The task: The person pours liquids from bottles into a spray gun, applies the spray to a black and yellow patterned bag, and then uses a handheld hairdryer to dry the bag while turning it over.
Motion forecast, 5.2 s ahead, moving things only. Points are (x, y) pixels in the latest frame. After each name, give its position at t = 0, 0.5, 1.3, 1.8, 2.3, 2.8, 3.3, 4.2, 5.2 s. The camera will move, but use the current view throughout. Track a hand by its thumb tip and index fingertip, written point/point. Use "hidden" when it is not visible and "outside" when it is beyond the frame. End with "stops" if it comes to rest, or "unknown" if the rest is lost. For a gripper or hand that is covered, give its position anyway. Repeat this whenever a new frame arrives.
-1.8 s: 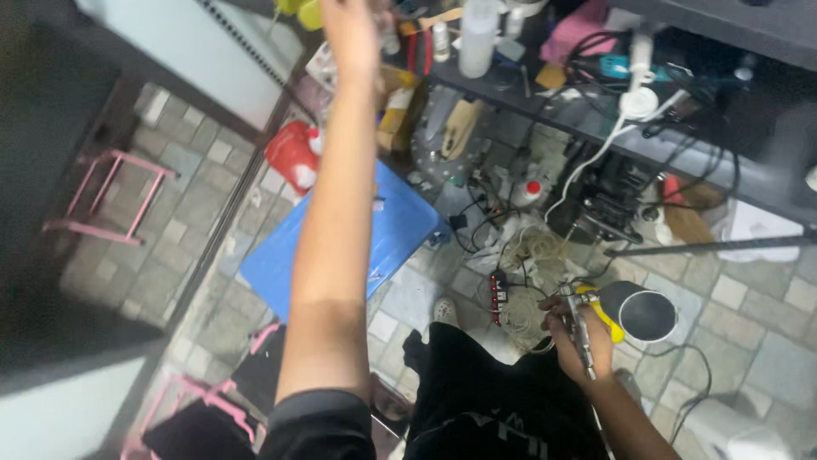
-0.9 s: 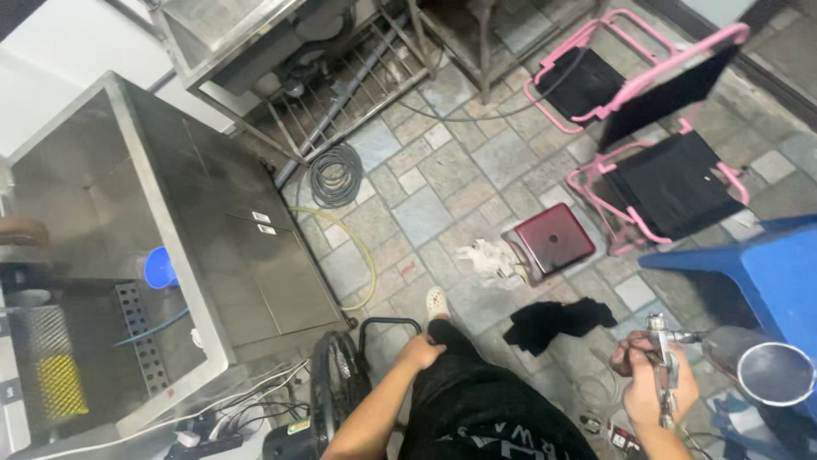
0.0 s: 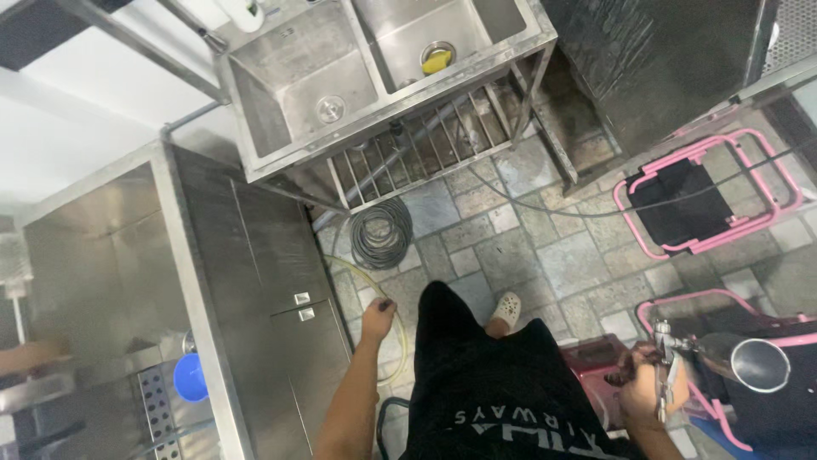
metal spray gun with cup: (677, 358) (651, 271) (611, 208) (610, 206) (613, 220) (613, 255) (606, 267) (604, 256) (600, 255)
round metal cup lid: (386, 304) (314, 72) hidden hidden (352, 0) (392, 2) outside (444, 22) (450, 38)
left hand: (397, 297)/(392, 294) (324, 70)/(321, 68) outside (321, 5)/outside (364, 8)/outside (403, 10)/outside (454, 7)/outside (454, 33)/(457, 13) (443, 25)/(457, 32)
right hand: (638, 358)/(642, 354) (610, 263)/(606, 267) (584, 204)/(584, 215) (582, 207)/(594, 205) (583, 214)/(591, 219) (588, 246)/(586, 249) (579, 258)/(584, 260) (578, 249)/(589, 248) (576, 246)/(579, 249)

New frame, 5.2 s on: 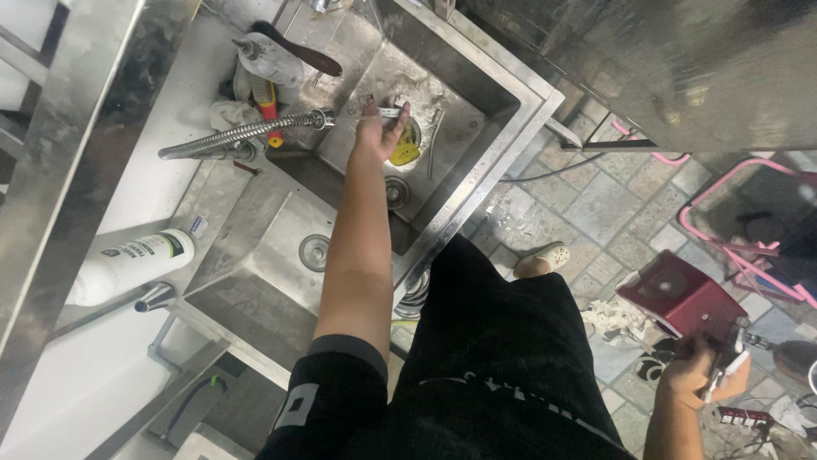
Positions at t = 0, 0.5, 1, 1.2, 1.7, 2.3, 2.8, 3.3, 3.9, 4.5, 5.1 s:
metal spray gun with cup: (737, 348) (733, 344) (732, 341) (732, 341) (734, 341) (734, 339) (736, 326) (731, 331) (797, 420) outside outside
round metal cup lid: (389, 112) (382, 115) (387, 119) (387, 120) (385, 115) (380, 110) (309, 148) (245, 127) (410, 147) (707, 295) outside
left hand: (373, 103)/(392, 99) (371, 99)/(389, 96) (376, 103)/(384, 99) (376, 106)/(385, 104) (373, 103)/(387, 98) (370, 108)/(380, 98) (298, 128)/(287, 132) (233, 114)/(243, 114) (428, 172)/(410, 139) (700, 316)/(709, 280) outside
right hand: (701, 341)/(703, 338) (699, 336)/(703, 336) (696, 334)/(700, 333) (696, 334)/(702, 333) (697, 335)/(702, 335) (695, 335)/(703, 332) (696, 323)/(704, 321) (694, 328)/(701, 330) (758, 405)/(755, 399) outside outside

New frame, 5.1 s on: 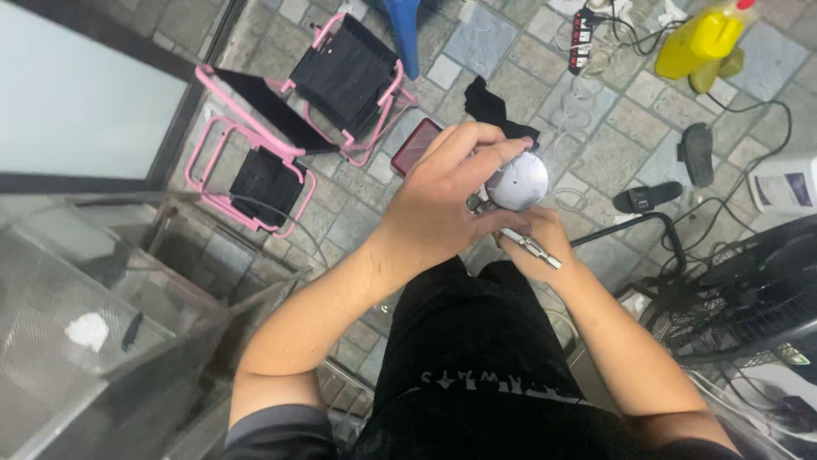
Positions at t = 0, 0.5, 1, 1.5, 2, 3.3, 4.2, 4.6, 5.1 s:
metal spray gun with cup: (508, 224) (607, 118) outside outside outside outside outside outside outside
round metal cup lid: (517, 180) outside outside outside outside outside outside outside outside
left hand: (521, 226)/(530, 142) (660, 45)/outside outside (555, 116)/(544, 126) (584, 105)/(587, 115) (681, 131)/(690, 140) (642, 91)/(659, 88) (635, 47)/(647, 50) outside/(619, 23)
right hand: (502, 242)/(498, 232) (594, 132)/(587, 116) outside outside outside outside outside outside outside

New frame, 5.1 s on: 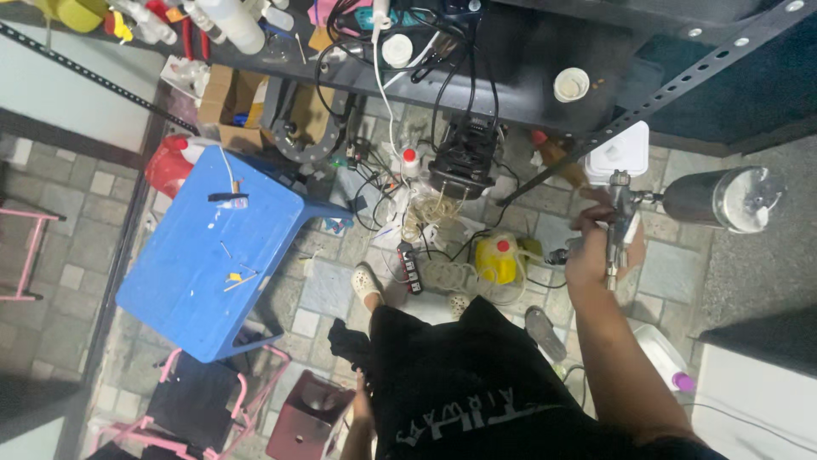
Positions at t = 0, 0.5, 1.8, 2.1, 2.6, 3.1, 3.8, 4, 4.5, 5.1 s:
metal spray gun with cup: (634, 215) (581, 206) (461, 229) (473, 240) (469, 234) (459, 227) (442, 231) (424, 233) (412, 205) (321, 294)
round metal cup lid: (751, 199) (677, 203) (517, 220) (519, 223) (524, 229) (513, 221) (498, 224) (475, 223) (453, 173) (319, 229)
black checkered bag with yellow tape: hidden hidden outside outside outside outside outside outside outside (66, 444)
left hand: (362, 365)/(378, 362) (293, 337)/(314, 338) outside outside outside outside outside outside outside outside/(51, 445)
right hand: (592, 222)/(597, 208) (550, 195)/(553, 186) (435, 232)/(434, 228) (447, 243)/(444, 245) (444, 238)/(438, 237) (433, 232)/(431, 232) (416, 239)/(418, 231) (398, 237)/(402, 229) (393, 225)/(390, 212) (311, 322)/(317, 326)

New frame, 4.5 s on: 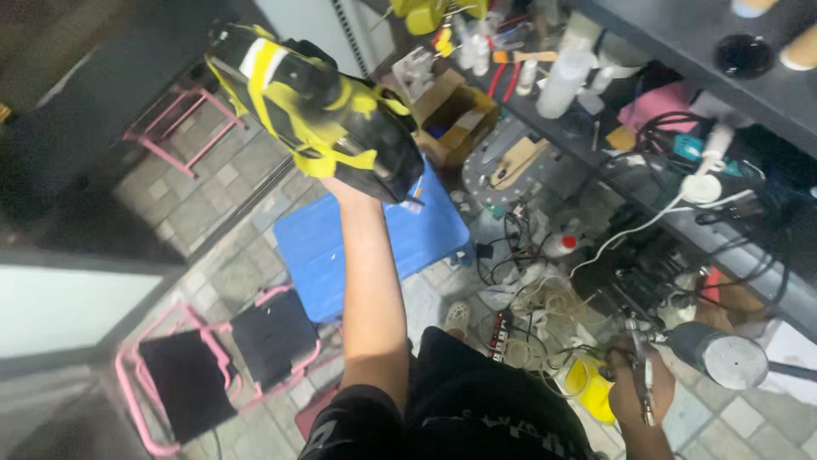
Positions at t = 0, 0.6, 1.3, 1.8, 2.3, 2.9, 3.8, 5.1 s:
metal spray gun with cup: (655, 354) (598, 424) outside outside outside outside (515, 408) outside
round metal cup lid: (735, 362) (665, 385) (413, 454) (400, 453) (427, 426) (417, 429) (534, 413) hidden
black checkered bag with yellow tape: (319, 112) (267, 374) (163, 432) (182, 431) (188, 428) (189, 426) (283, 427) (292, 342)
left hand: (301, 133)/(322, 99) (234, 425)/(257, 367) outside/(120, 429) outside/(133, 436) outside/(142, 427) outside/(145, 424) (249, 443)/(272, 393) (305, 332)/(342, 303)
right hand: (619, 358)/(621, 343) (563, 436)/(563, 441) outside outside outside outside (528, 437)/(494, 417) (782, 223)/(799, 218)

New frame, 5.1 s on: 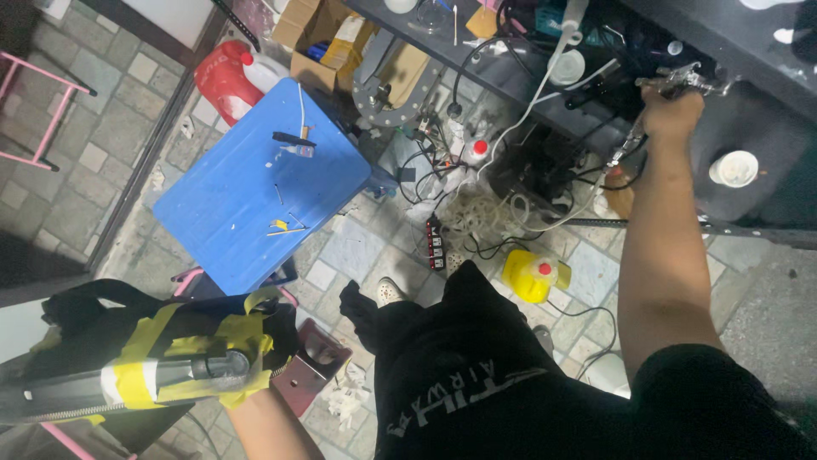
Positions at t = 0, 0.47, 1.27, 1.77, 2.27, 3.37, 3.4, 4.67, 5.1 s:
black checkered bag with yellow tape: (147, 358) (182, 344) (211, 359) (212, 342) (230, 331) (254, 331) (254, 332) (243, 333) (245, 334)
white and pink hairdryer: (574, 13) (574, 13) (532, 68) (498, 113) (398, 180) (374, 330) (374, 330) (350, 328) (367, 364)
left hand: (167, 339)/(202, 296) (202, 331)/(235, 287) (186, 375)/(200, 323) (173, 403)/(183, 348) (174, 379)/(195, 329) (188, 361)/(219, 317) (188, 361)/(220, 317) (175, 377)/(206, 328) (170, 383)/(200, 333)
right hand: (645, 87)/(660, 78) (640, 79)/(656, 75) (547, 6)/outside (512, 158)/(510, 120) (450, 193)/(455, 175) (402, 299)/(404, 260) (404, 302)/(406, 263) (383, 297)/(381, 264) (382, 303)/(385, 275)

